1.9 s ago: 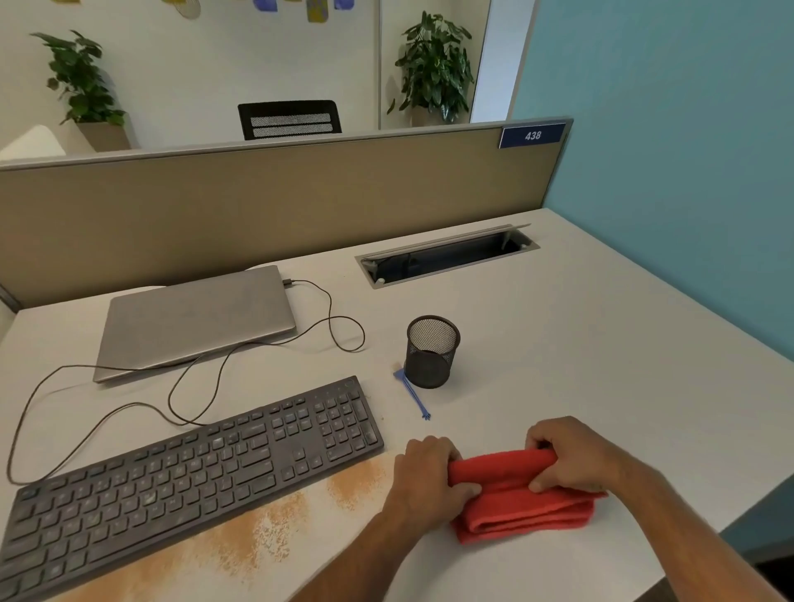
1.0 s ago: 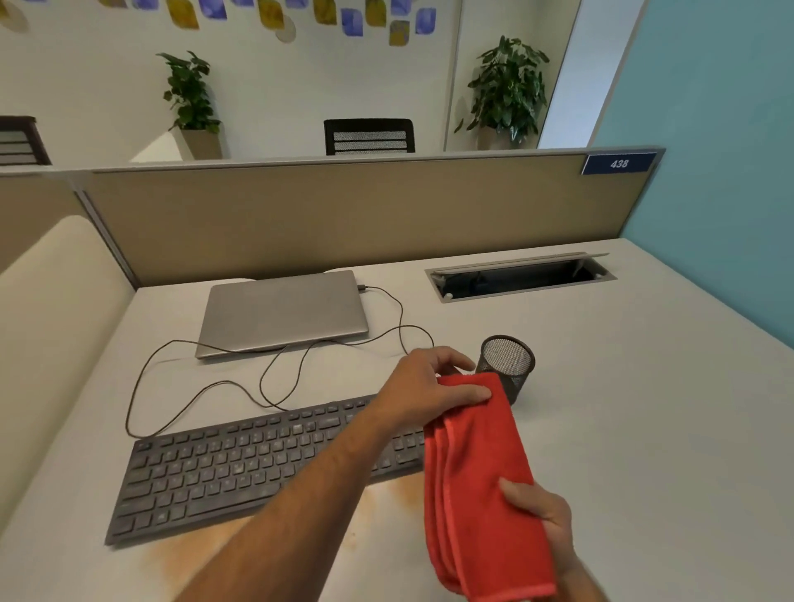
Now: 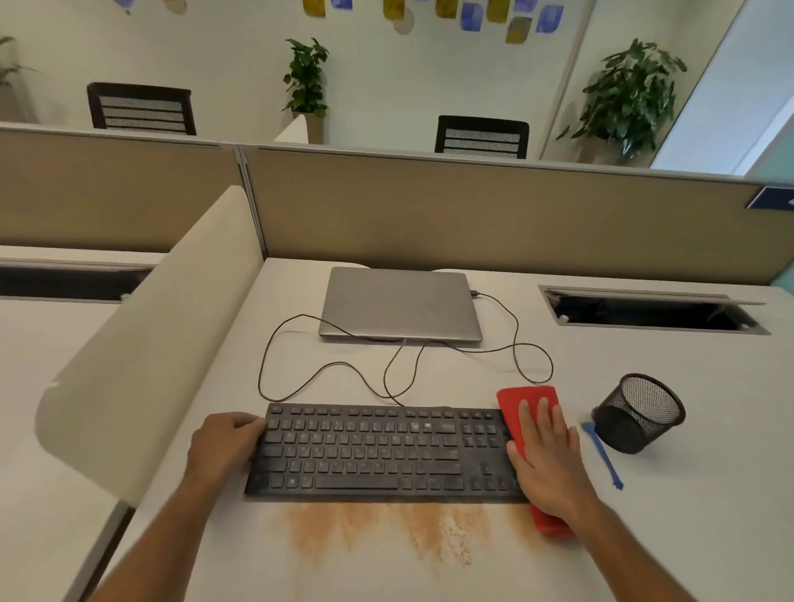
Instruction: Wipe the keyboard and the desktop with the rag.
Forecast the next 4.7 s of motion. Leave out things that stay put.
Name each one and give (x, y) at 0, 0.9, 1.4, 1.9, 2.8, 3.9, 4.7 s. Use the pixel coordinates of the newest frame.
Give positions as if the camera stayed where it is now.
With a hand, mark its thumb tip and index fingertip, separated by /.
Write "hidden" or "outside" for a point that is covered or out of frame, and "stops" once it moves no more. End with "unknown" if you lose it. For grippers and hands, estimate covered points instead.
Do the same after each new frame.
red rag: (536, 457) (347, 435) (289, 464) (364, 489) (680, 538) (561, 471) (529, 471)
black wired keyboard: (391, 453) (391, 453) (391, 453) (391, 453) (391, 453) (408, 370) (395, 368)
left hand: (262, 425)/(268, 436) (218, 378)/(270, 428) (191, 372)/(264, 420) (284, 389)/(266, 403) (418, 510)/(441, 403) (404, 414)/(411, 319) (387, 416)/(398, 320)
right hand: (510, 437)/(529, 397) (302, 440)/(308, 393) (263, 501)/(242, 455) (376, 458)/(361, 440) (667, 529)/(673, 478) (535, 447)/(547, 413) (512, 478)/(488, 449)

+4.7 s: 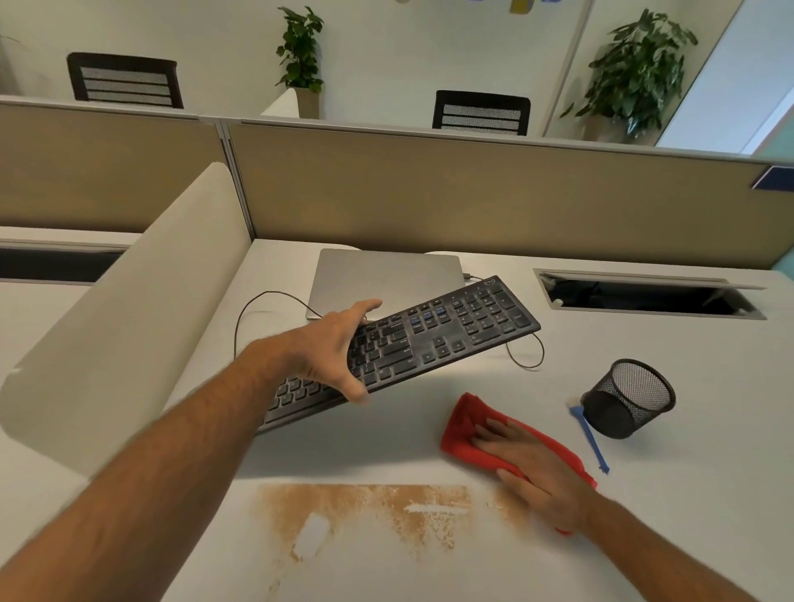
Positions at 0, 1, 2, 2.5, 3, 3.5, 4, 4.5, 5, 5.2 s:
red rag: (515, 457) (333, 458) (344, 524) (317, 526) (284, 598) outside outside outside outside outside
black wired keyboard: (378, 354) (347, 341) (338, 335) (339, 344) (332, 395) (376, 426) (372, 443) stops
left hand: (370, 402)/(384, 303) (325, 390)/(348, 287) (320, 390)/(336, 284) (314, 401)/(332, 296) (318, 465)/(338, 345) (370, 491)/(401, 376) (381, 510)/(416, 394) (540, 523)/(532, 467) outside/(681, 557) outside/(737, 578)
right hand: (497, 464)/(475, 435) (301, 460)/(293, 422) (331, 548)/(304, 525) (289, 553)/(262, 515) (292, 600)/outside outside outside outside outside outside

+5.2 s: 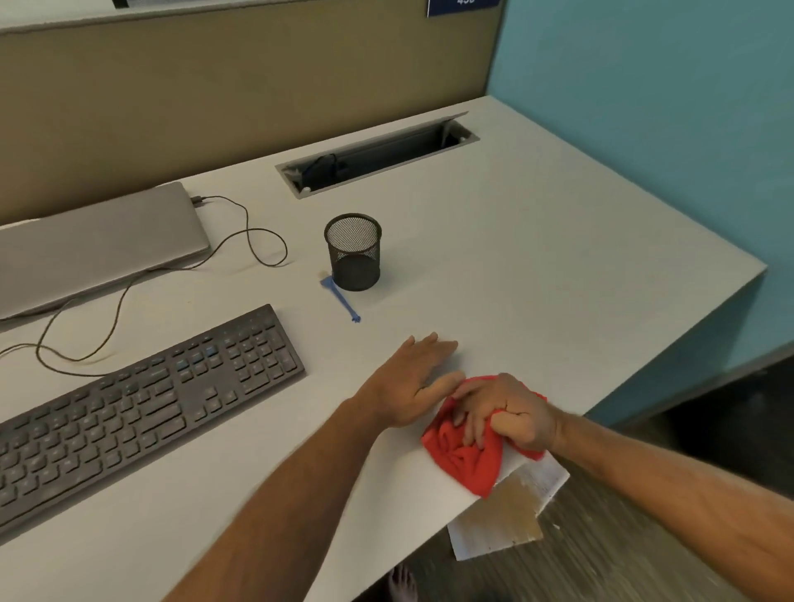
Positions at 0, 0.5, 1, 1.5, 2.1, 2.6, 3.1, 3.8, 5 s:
red rag: (479, 432) (575, 435) (647, 472) (625, 447) (644, 396) (489, 351) (404, 326) (392, 288) (388, 326)
left hand: (456, 373)/(451, 344) (497, 374)/(486, 332) (501, 383)/(486, 333) (504, 387)/(486, 335) (509, 368)/(491, 333) (477, 319)/(492, 326) (418, 290)/(442, 289) (382, 311)/(369, 282) (333, 324)/(301, 301)
right hand: (483, 419)/(468, 435) (588, 438)/(567, 445) (659, 466)/(639, 436) (650, 445)/(649, 412) (682, 380)/(683, 354) (518, 333)/(520, 311) (452, 298)/(442, 284) (433, 272)/(426, 276) (366, 288)/(375, 292)

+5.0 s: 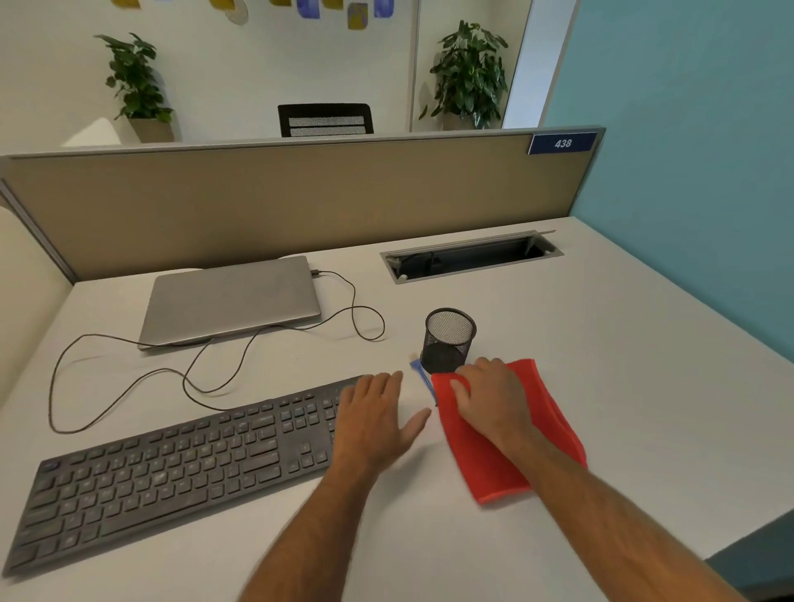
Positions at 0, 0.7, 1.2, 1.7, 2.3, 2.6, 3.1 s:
red rag: (509, 429) (481, 420) stops
small blue brush: (426, 381) (414, 382) (408, 384) (391, 339) (443, 332) (440, 340) (446, 334)
left hand: (427, 408)/(397, 380) (368, 427)/(315, 374) stops
right hand: (458, 380)/(464, 384) (414, 382)/(418, 381) (411, 386)/(418, 385) (394, 336)/(393, 334) (444, 320)/(444, 314) (440, 335)/(437, 326) (433, 288)/(436, 285)

